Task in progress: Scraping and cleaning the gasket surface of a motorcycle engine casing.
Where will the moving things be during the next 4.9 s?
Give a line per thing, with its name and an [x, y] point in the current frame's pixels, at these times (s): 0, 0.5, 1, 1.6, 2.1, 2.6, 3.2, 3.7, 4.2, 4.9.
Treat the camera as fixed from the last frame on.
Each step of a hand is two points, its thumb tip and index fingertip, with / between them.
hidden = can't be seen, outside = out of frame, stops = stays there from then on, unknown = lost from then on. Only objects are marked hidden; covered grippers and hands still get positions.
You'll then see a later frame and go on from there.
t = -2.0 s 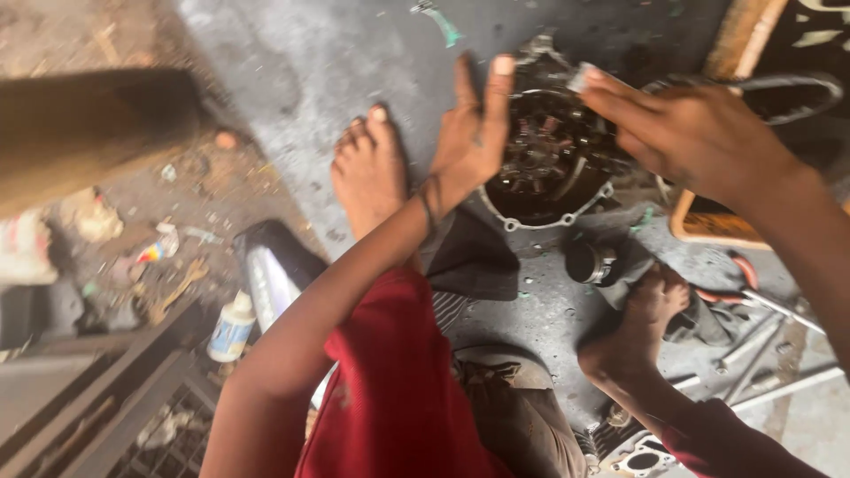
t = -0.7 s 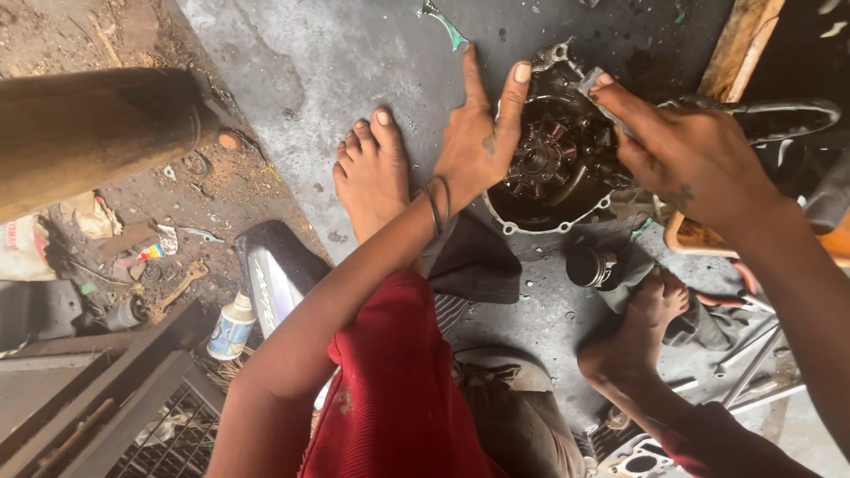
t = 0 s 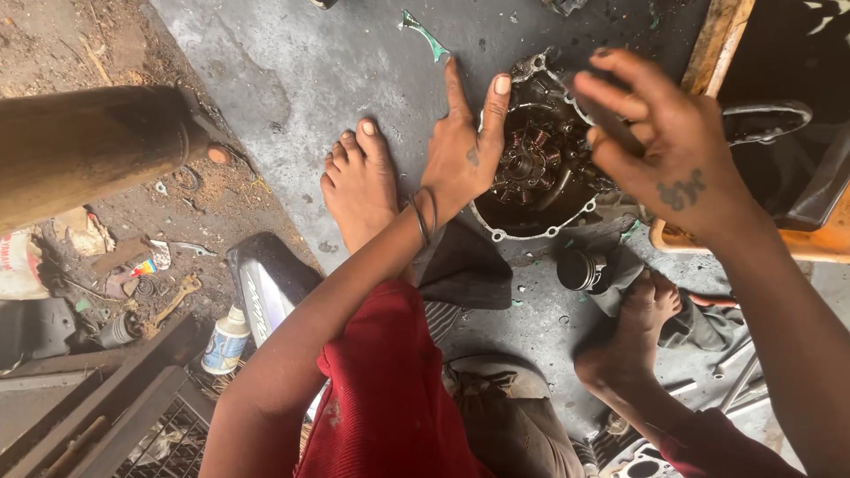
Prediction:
flat metal scraper blade: [608, 119] [665, 131] [570, 163] [552, 219] [759, 151] [696, 189] [594, 283] [550, 286] [554, 266] [552, 286]
engine casing cover with stator coils: [534, 162] [534, 162] [536, 163] [545, 155] [538, 158] [538, 158] [538, 148] [545, 149] [537, 142] [564, 159]
left hand: [503, 84]/[437, 64] [504, 81]/[438, 62] [507, 79]/[439, 63] [505, 83]/[440, 60] [500, 79]/[433, 64] [498, 77]/[434, 66] [478, 87]/[427, 80] [487, 123]/[463, 100] [500, 161]/[472, 106] [539, 237]/[533, 210]
right hand: [602, 129]/[603, 60] [662, 111]/[699, 49] [589, 128]/[562, 141] [553, 198]/[531, 217] [755, 148]/[792, 126] [687, 221]/[706, 176] [586, 250]/[578, 264] [575, 266]/[526, 270] [542, 268]/[559, 269] [572, 255]/[547, 259]

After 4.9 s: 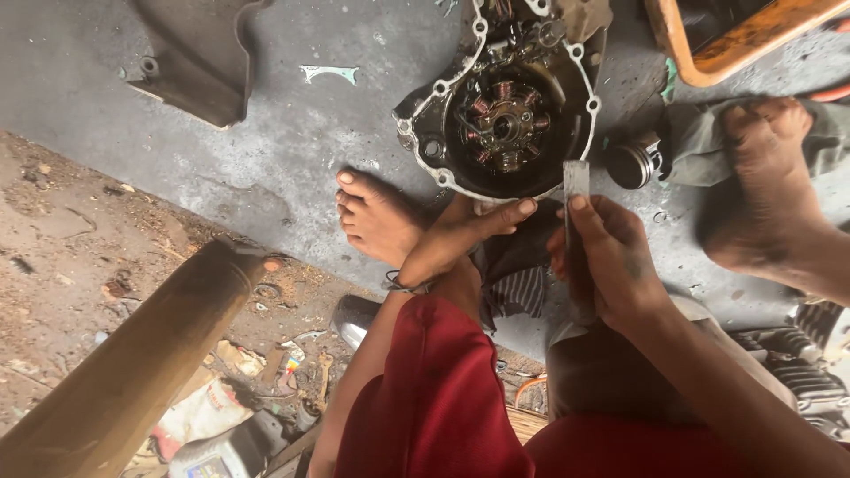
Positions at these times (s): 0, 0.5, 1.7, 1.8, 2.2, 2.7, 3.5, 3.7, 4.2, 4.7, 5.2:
flat metal scraper blade: [579, 239] [585, 231] [602, 171] [600, 179] [598, 156] [615, 172] [610, 174] [597, 158] [588, 157] [579, 156] [589, 144]
engine casing cover with stator coils: [509, 119] [516, 110] [491, 113] [488, 113] [492, 109] [491, 115] [480, 117] [481, 114] [484, 112] stops
left hand: [526, 209]/[519, 177] [541, 182]/[481, 26] [520, 202]/[523, 30] [518, 196]/[521, 31] [522, 202]/[524, 28] [522, 202]/[524, 33] [512, 204]/[515, 30] [516, 202]/[513, 32] [527, 206]/[506, 38] stops
right hand: [579, 199]/[561, 215] [580, 187]/[567, 206] [576, 127]/[606, 101] [580, 144]/[611, 121] [572, 111]/[602, 90] [584, 126]/[601, 107] [580, 130]/[602, 111] [585, 142]/[616, 115] [599, 155]/[606, 94] [579, 183]/[574, 143] [579, 160]/[588, 99]

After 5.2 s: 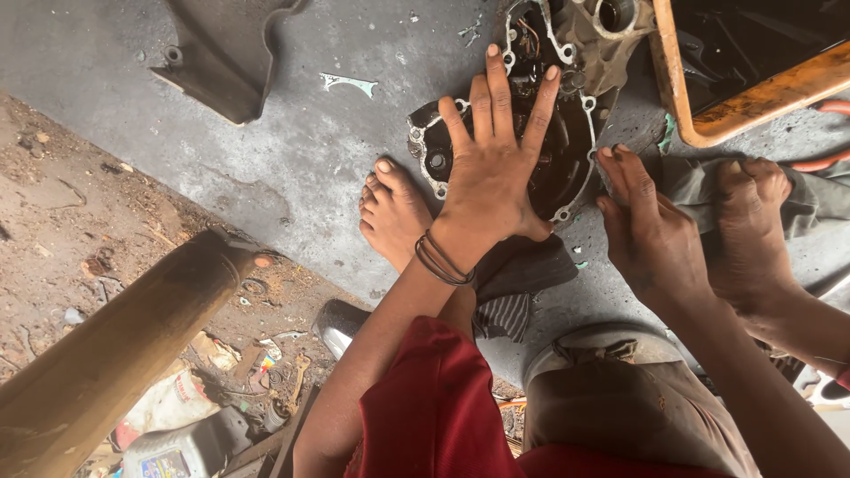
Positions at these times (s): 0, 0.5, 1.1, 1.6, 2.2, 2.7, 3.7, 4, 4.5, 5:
flat metal scraper blade: [614, 189] [617, 194] [624, 205] [615, 218] [618, 215] [619, 206] [647, 194] [636, 179] [643, 211] [633, 190]
right hand: [600, 202]/[619, 146] [594, 197]/[635, 167] [605, 185]/[642, 161] [592, 193]/[626, 171] [595, 181]/[629, 162] [592, 168]/[626, 141] [621, 166]/[667, 123] [607, 168]/[669, 108] [630, 182]/[669, 124] [610, 144]/[638, 121]

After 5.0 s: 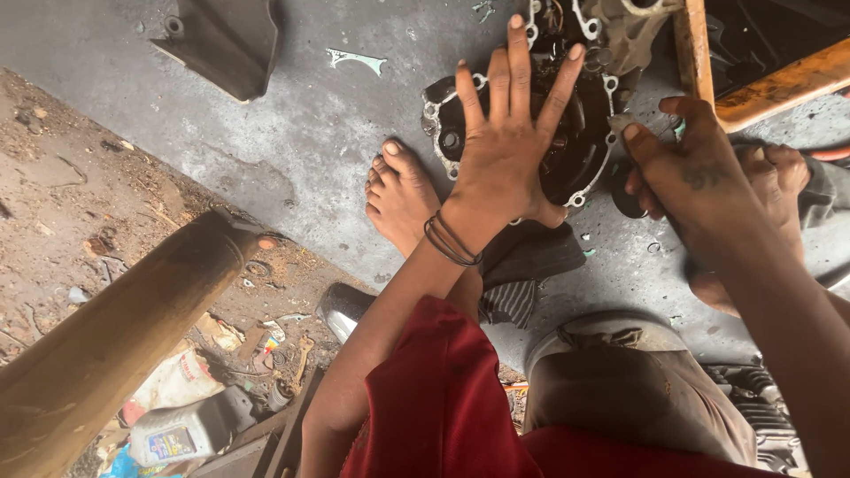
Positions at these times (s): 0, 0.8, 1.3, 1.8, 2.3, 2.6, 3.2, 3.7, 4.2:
flat metal scraper blade: [647, 179] [644, 187] [642, 179] [637, 176] [638, 168] [634, 141] [639, 162] [644, 180] [628, 192]
left hand: [555, 221]/[569, 45] [552, 227]/[569, 49] [550, 232]/[572, 51] [542, 233]/[580, 52] [541, 234]/[581, 54] [542, 236]/[581, 56] [545, 234]/[578, 56] [533, 240]/[570, 67] [531, 234]/[575, 67]
right hand: [625, 131]/[655, 107] [615, 124]/[651, 110] [617, 121]/[646, 114] [617, 127]/[652, 111] [623, 119]/[660, 98] [618, 100]/[650, 81] [626, 63]/[654, 51] [632, 150]/[669, 106] [614, 153]/[639, 112]

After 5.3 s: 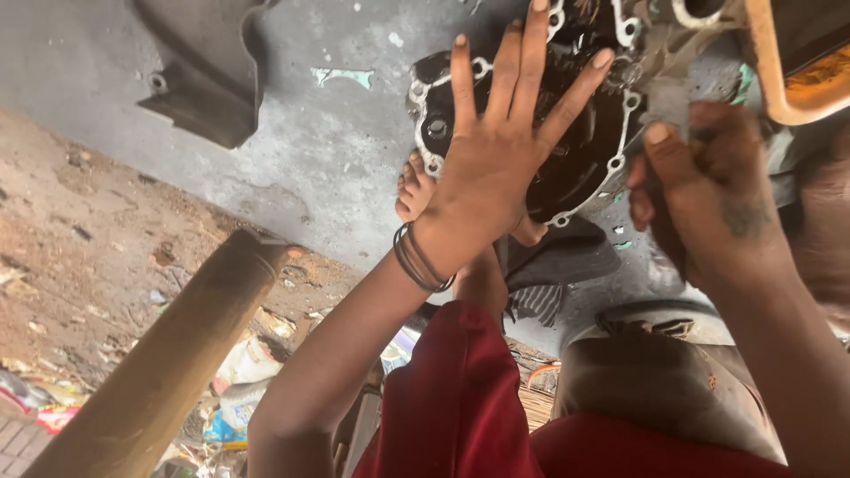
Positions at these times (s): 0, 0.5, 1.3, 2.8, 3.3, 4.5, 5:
flat metal scraper blade: [664, 186] [645, 191] [639, 182] [654, 192] [655, 194] [672, 202] [670, 179]
right hand: [661, 129]/[692, 110] [635, 133]/[618, 181] [630, 125]/[610, 167] [640, 132]/[622, 178] [643, 128]/[620, 168] [627, 115]/[636, 141] [632, 101]/[638, 134]

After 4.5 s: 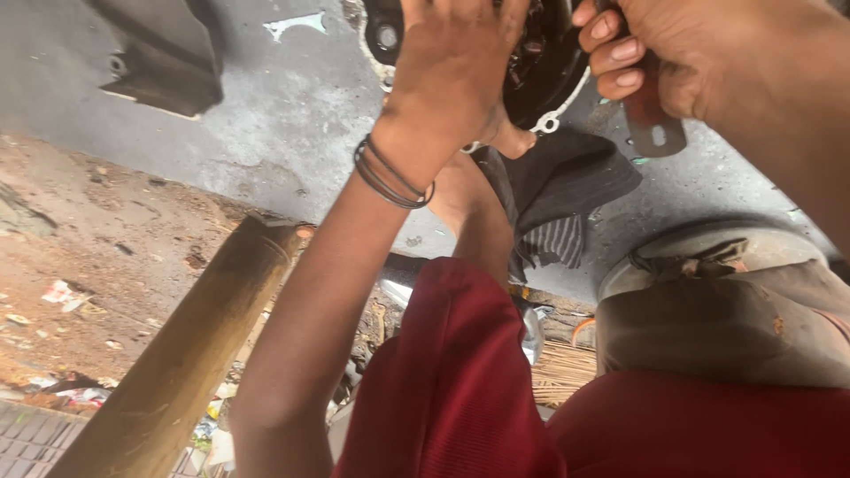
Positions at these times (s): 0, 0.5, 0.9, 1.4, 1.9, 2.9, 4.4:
flat metal scraper blade: [647, 80] [642, 57] [627, 63] [675, 67] [611, 81] [610, 51] [582, 54]
engine casing cover with stator coils: hidden [485, 46] [480, 49] [475, 51] [475, 41] [450, 55] [451, 35]
right hand: outside/[594, 19] outside/[597, 14] outside/[596, 30] outside/[632, 32] outside/[584, 35] outside/[567, 9] outside/[552, 29]

